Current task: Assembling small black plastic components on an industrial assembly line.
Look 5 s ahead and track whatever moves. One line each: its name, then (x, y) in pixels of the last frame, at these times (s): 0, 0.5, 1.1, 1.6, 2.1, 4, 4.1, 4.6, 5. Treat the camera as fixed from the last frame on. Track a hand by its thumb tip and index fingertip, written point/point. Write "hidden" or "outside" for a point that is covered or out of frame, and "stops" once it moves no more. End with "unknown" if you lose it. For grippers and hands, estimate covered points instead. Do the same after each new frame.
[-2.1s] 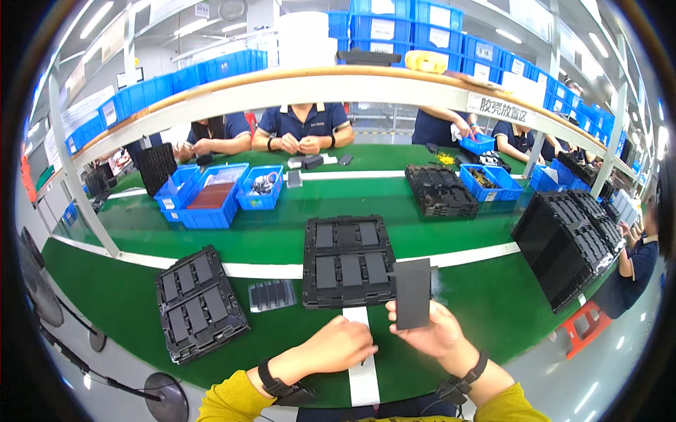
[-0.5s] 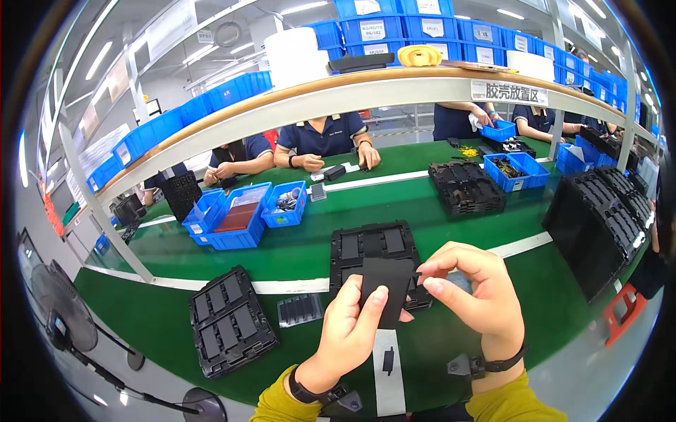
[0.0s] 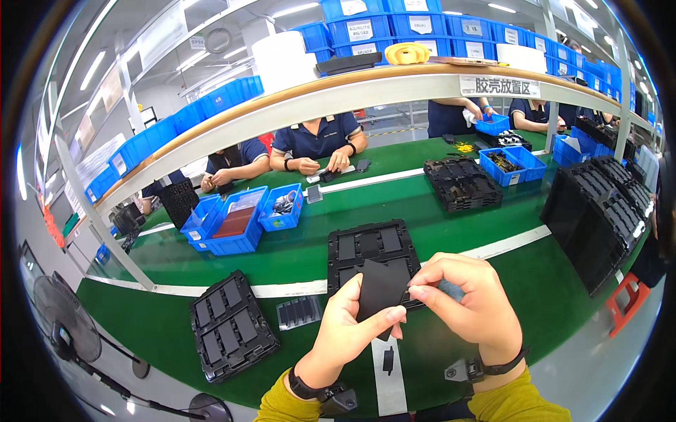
flat black battery: (381, 295) (382, 297) (380, 297) (377, 297) (372, 312) (381, 302) (381, 308) (359, 290) (353, 293)
left hand: (396, 307)/(397, 288) (396, 314)/(393, 292) (392, 315)/(391, 290) (381, 313)/(388, 293) (374, 332)/(374, 317) (321, 304)/(279, 224) (326, 314)/(280, 221) (351, 282)/(331, 243) (352, 292)/(356, 264)
right hand: (418, 291)/(416, 286) (415, 302)/(421, 297) (418, 304)/(424, 293) (408, 307)/(414, 304) (399, 320)/(406, 319) (380, 288)/(383, 319) (377, 293)/(390, 324) (374, 287)/(368, 287) (368, 298)/(365, 298)

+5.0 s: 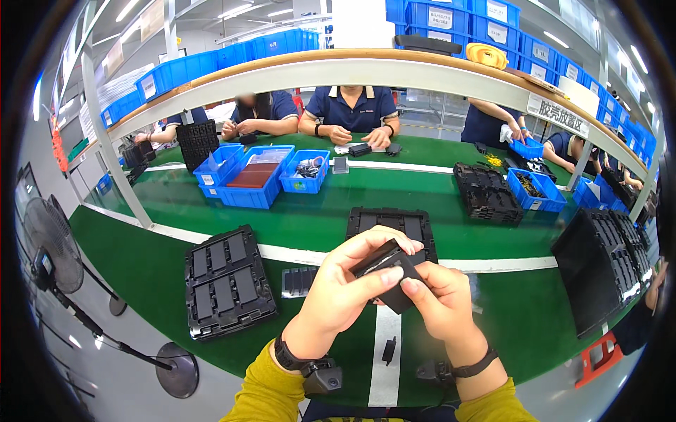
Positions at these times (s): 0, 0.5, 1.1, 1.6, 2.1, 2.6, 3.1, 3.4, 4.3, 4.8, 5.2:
flat black battery: (392, 275) (390, 260) (427, 272) (428, 275) (434, 272) (405, 269) (400, 286) (405, 288) (416, 281) (401, 302) (397, 288)
left hand: (400, 274)/(406, 245) (400, 268)/(416, 242) (414, 290)/(436, 252) (416, 293)/(437, 252) (403, 292)/(430, 239) (398, 260)/(407, 227) (401, 280)/(413, 239) (399, 287)/(407, 241) (365, 254)/(384, 230) (391, 271)/(412, 274) (394, 313)/(393, 228)
right hand: (402, 283)/(397, 283) (411, 273)/(410, 261) (437, 277)/(445, 276) (438, 276)/(448, 276) (436, 270)/(445, 272) (414, 278)/(418, 272) (401, 288)/(408, 291) (409, 291)/(412, 291) (417, 280)/(414, 281) (398, 302)/(412, 301) (400, 289)/(404, 293)

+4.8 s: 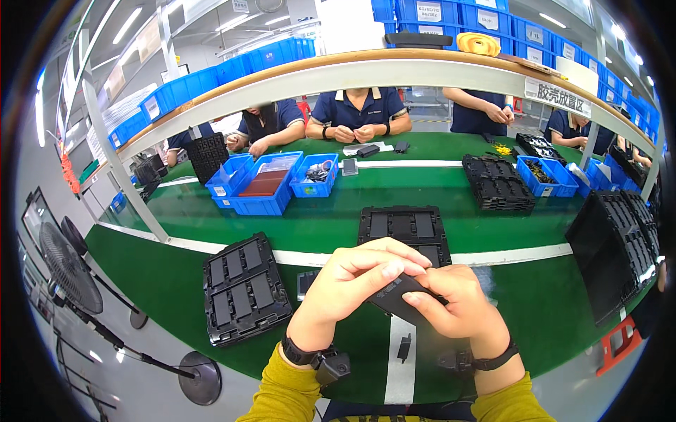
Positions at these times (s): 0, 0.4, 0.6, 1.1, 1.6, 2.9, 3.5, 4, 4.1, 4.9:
flat black battery: (404, 299) (401, 284) (409, 281) (400, 281) (415, 300) (416, 208) (405, 222) stops
small black adhesive strip: (404, 348) (404, 348) (404, 348) (404, 348) (404, 348) (404, 348) (404, 348) (404, 348) (404, 348) (406, 320)
clear plastic backing film: hidden hidden hidden hidden hidden hidden hidden hidden (406, 345) (406, 321)
left hand: (395, 268)/(417, 270) (399, 310)/(394, 226) (390, 281)/(402, 224) (398, 266)/(398, 256) (396, 290)/(397, 208) (364, 265)/(375, 262) (363, 274)/(371, 281) (405, 344)/(411, 314) (405, 365)/(416, 319) (406, 332)/(404, 301)
right hand: (406, 298)/(420, 297) (407, 286)/(412, 289) (411, 282)/(411, 283) (404, 280)/(406, 279) (417, 281)/(404, 311) (423, 213)/(422, 221) (408, 224)/(418, 229) (420, 225)/(423, 230) (438, 223)/(431, 231) (420, 313)/(428, 304)

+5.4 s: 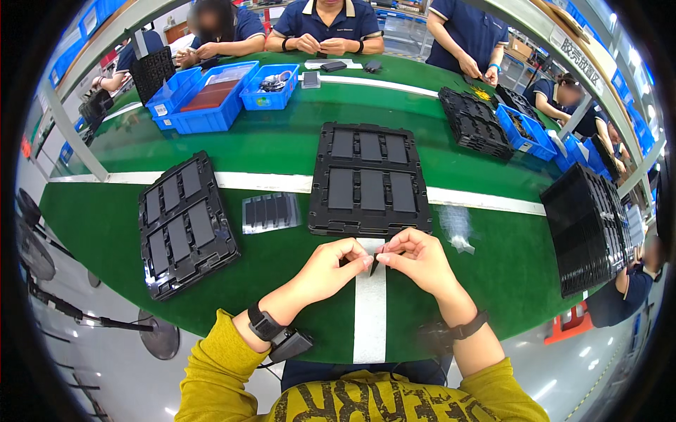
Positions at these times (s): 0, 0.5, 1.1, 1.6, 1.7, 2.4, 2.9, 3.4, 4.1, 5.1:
flat black battery: (342, 143) (342, 143) (342, 143) (342, 143) (342, 143) (342, 143) (342, 143) (342, 143) (340, 146) (425, 213)
small black adhesive strip: (375, 263) (374, 263) (372, 284) stops
clear plastic backing film: (372, 261) (371, 263) (451, 221) (444, 218) (443, 218) hidden hidden hidden hidden hidden
left hand: (368, 262)/(365, 265) (364, 258)/(360, 260) (360, 281)/(356, 278) (344, 226)/(340, 225) (338, 205)/(337, 207) (320, 161)/(314, 161) (158, 341)/(161, 329) (281, 80)/(285, 86) (336, 164)/(333, 128) (397, 195)/(407, 170)
right hand: (382, 256)/(390, 249) (386, 253)/(392, 249) (459, 220)/(464, 224) (453, 221)/(457, 222) (455, 217)/(457, 219) (441, 212)/(439, 216) (440, 216)/(437, 223) (434, 218)/(429, 225) (447, 226)/(442, 232) (434, 217)/(420, 225)

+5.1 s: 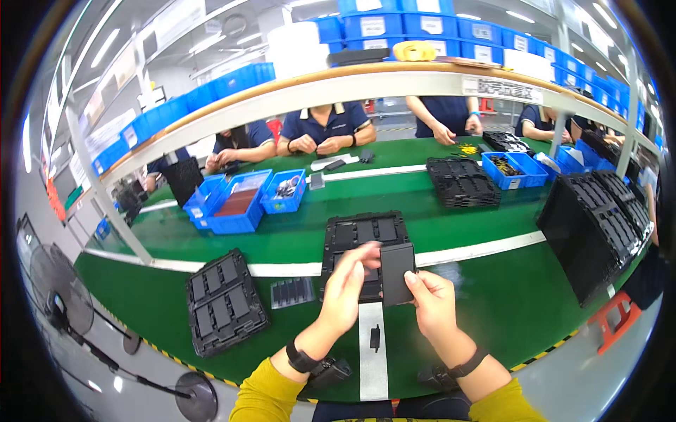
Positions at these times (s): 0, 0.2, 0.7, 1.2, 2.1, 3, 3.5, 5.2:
flat black battery: (397, 274) (386, 290) (390, 294) (382, 303) (386, 302) (394, 299) (392, 305) (377, 307)
left hand: (362, 265)/(375, 246) (363, 261)/(404, 264) (367, 268)/(407, 268) (351, 281)/(404, 281) (371, 280)/(389, 272) (390, 298)/(399, 270) (390, 303)/(400, 275) (351, 287)/(390, 275)
right hand: (405, 276)/(397, 284) (398, 292)/(388, 294) (398, 297)/(396, 301) (391, 308)/(388, 311) (395, 307)/(391, 306) (409, 292)/(414, 274) (406, 299)/(409, 279) (407, 314)/(370, 322)

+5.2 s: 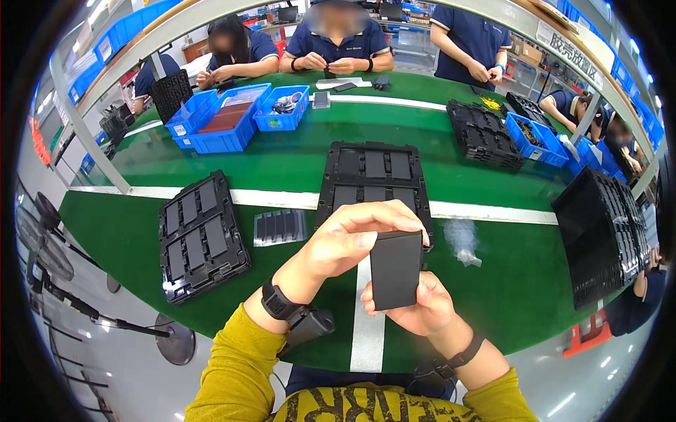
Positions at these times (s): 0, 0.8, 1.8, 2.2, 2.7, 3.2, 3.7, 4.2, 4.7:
flat black battery: (396, 270) (424, 253) (414, 263) (389, 277) (369, 287) (370, 287) (405, 270) (414, 298) (404, 307)
left hand: (369, 242)/(420, 229) (376, 227)/(395, 196) (364, 287)/(368, 282) (350, 255)/(368, 241) (348, 270)/(364, 255) (347, 268)/(366, 250) (361, 304)/(366, 285) (367, 306)/(373, 284) (368, 320)/(377, 287)
right hand: (427, 282)/(379, 285) (447, 274)/(397, 260) (433, 281)/(396, 269) (413, 283)/(379, 281) (400, 290)/(368, 295) (400, 291)/(369, 295) (424, 281)/(392, 275) (428, 314)/(414, 297) (421, 321)/(408, 304)

